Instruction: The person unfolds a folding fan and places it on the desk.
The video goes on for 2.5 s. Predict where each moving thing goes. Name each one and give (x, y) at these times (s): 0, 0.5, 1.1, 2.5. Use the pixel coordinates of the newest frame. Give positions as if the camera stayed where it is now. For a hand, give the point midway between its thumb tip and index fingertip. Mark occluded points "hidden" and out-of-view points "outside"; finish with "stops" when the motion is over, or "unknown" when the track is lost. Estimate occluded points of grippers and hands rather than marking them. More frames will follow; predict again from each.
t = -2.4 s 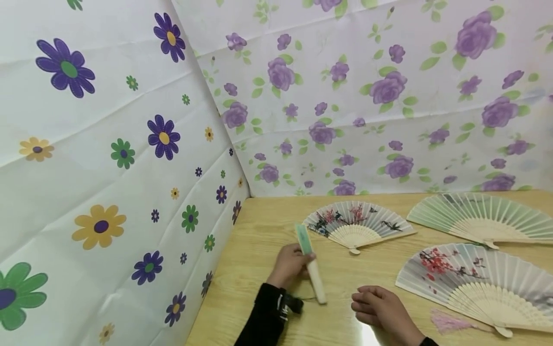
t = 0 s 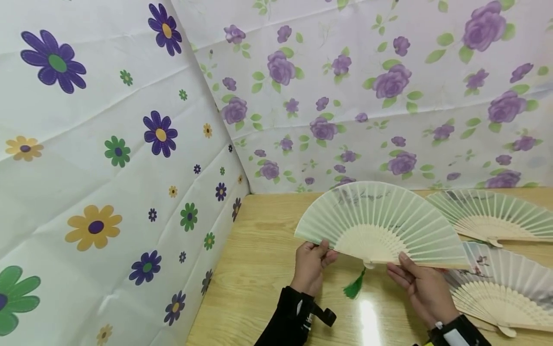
pale green folding fan with green tassel: (377, 228) (366, 231) (354, 264) (342, 291)
left hand: (324, 239) (306, 236) (282, 263) (273, 282)
right hand: (391, 253) (402, 256) (408, 285) (405, 315)

